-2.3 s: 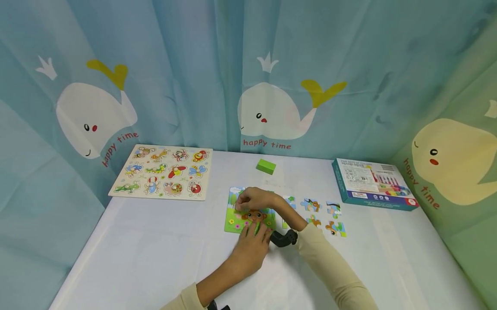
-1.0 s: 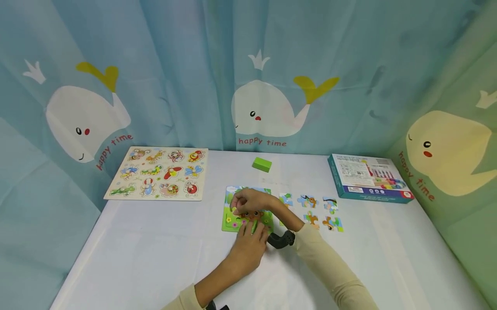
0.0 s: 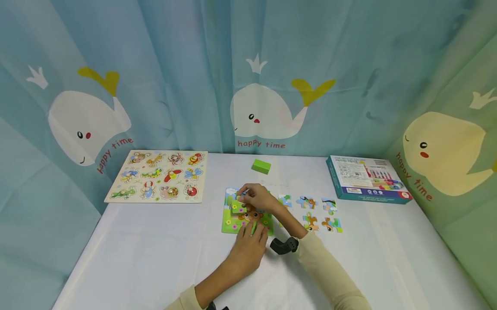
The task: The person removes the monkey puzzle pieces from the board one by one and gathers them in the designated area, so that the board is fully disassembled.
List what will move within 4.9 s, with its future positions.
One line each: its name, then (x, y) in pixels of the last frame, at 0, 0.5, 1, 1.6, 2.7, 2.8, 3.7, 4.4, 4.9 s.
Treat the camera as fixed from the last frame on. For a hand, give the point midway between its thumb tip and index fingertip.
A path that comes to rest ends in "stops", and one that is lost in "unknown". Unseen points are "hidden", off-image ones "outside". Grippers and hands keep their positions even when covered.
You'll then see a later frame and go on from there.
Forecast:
green corner puzzle piece with flowers: (239, 207) (261, 206) (288, 231) (288, 245) stops
right hand: (248, 198) (271, 198) (300, 225) (302, 238) (302, 237) (301, 237) (303, 239) (301, 227) (277, 208)

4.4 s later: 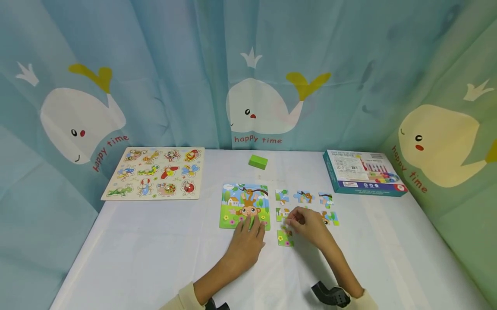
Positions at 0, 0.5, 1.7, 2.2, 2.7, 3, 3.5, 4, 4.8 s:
left hand: (274, 233) (271, 226) (236, 211) (236, 210) unknown
right hand: (298, 221) (274, 203) (258, 220) (258, 220) (258, 220) (259, 219) (258, 218) stops

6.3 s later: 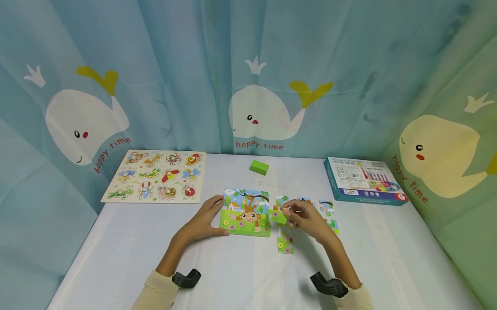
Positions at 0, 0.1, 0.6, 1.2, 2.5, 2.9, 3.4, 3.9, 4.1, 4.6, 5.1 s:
green edge puzzle piece with pink flower: (279, 216) (285, 219) (312, 242) (311, 247) (312, 248) (312, 247) (311, 247) (311, 247) (311, 247) (316, 247) (316, 247)
right hand: (293, 212) (298, 215) (328, 238) (327, 244) (330, 246) (328, 245) (327, 246) (328, 246) (330, 243) (296, 220) (266, 223)

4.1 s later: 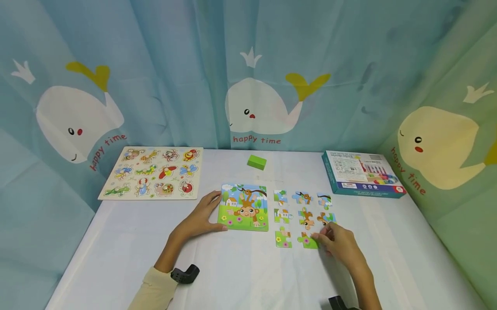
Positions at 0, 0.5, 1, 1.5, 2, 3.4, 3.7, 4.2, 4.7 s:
corner puzzle piece with monkey hand: (260, 220) (260, 220) (260, 220) (258, 219) (258, 218) (258, 215) (260, 210) (284, 210) (330, 224)
right hand: (328, 236) (294, 215) (265, 218) (264, 218) (264, 218) (267, 209) (271, 205) (296, 204) (342, 216)

